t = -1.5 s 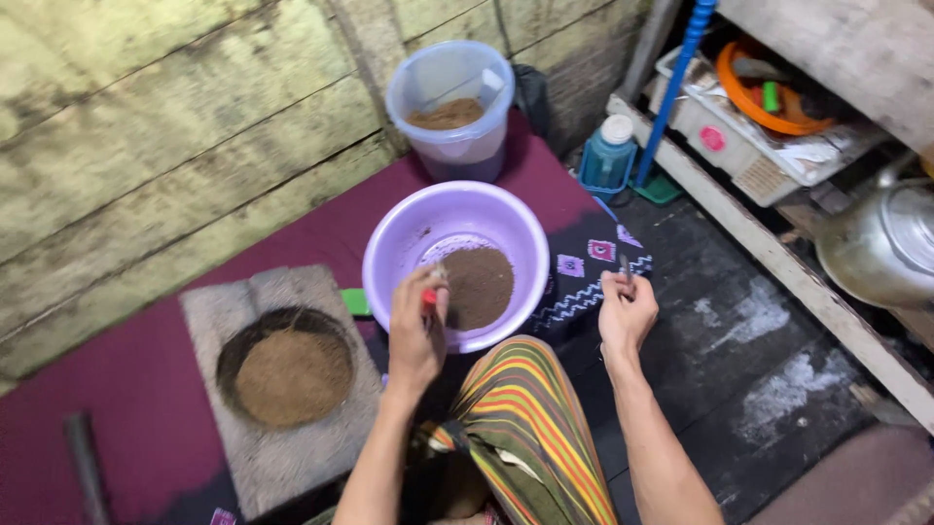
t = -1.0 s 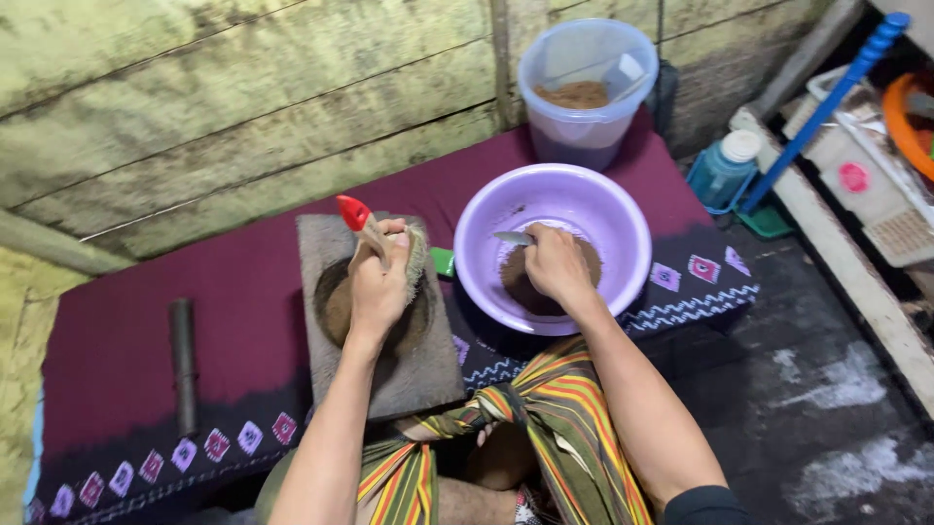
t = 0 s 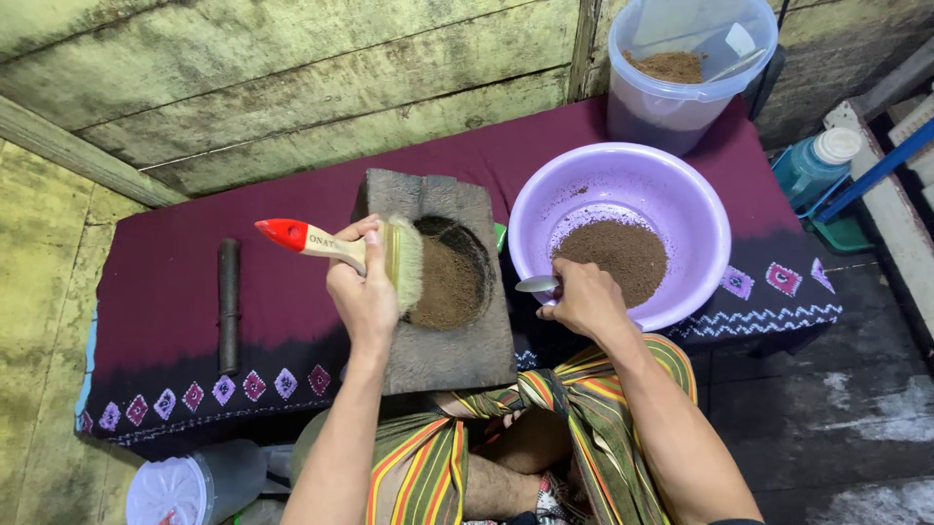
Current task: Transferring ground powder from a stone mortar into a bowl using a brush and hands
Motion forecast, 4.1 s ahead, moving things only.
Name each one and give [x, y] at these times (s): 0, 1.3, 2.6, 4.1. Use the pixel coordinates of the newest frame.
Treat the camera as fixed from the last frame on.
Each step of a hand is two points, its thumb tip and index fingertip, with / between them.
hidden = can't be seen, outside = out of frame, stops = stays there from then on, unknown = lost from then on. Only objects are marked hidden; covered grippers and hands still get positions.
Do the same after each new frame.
paintbrush with red-tipped handle: [355, 252] [297, 291] [314, 282] [337, 259]
metal spoon: [546, 284] [445, 250] [446, 269] [446, 258]
gray block mortar: [438, 283] [421, 284] stops
left hand: [373, 234]/[379, 233] [289, 267]/[300, 259] [357, 266]/[310, 241] [359, 265]/[330, 230]
right hand: [544, 315]/[555, 287] [461, 257]/[450, 243] [445, 272]/[454, 268] [447, 270]/[456, 264]

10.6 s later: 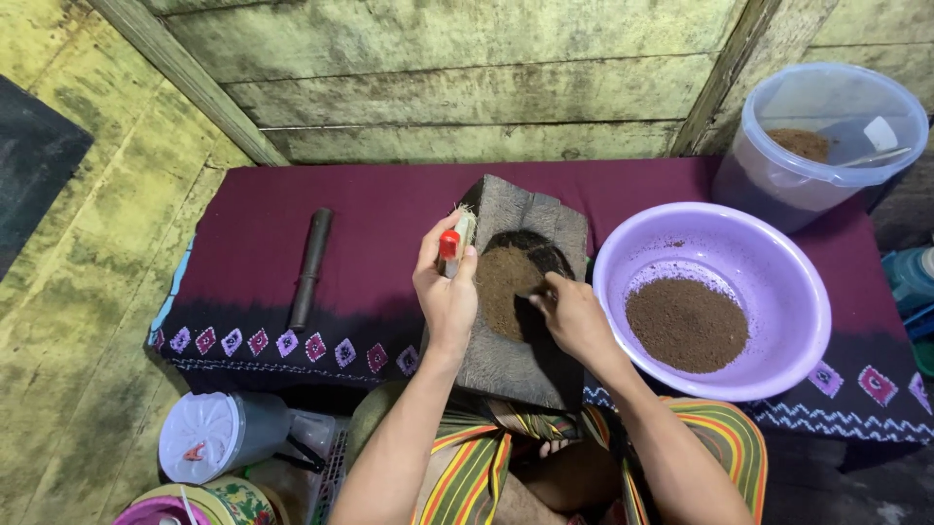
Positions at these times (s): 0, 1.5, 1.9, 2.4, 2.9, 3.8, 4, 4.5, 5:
paintbrush with red-tipped handle: [455, 239] [455, 240] [455, 240] [453, 242] [465, 239] [473, 245] stops
metal spoon: [534, 293] [526, 274] [533, 262] [538, 279] [532, 296] [525, 273] [539, 295] [542, 281] [533, 262]
left hand: [474, 250]/[461, 216] [476, 248]/[460, 215] [478, 249]/[461, 216] [478, 248]/[460, 217] [482, 252]/[464, 217] [493, 255]/[476, 226] stops
right hand: [534, 302]/[542, 301] [525, 283]/[533, 280] [532, 274]/[541, 266] [540, 291]/[544, 278] [537, 306]/[542, 302] [531, 285]/[530, 277] [544, 310]/[543, 304] [543, 298]/[546, 290] [536, 274]/[538, 264]

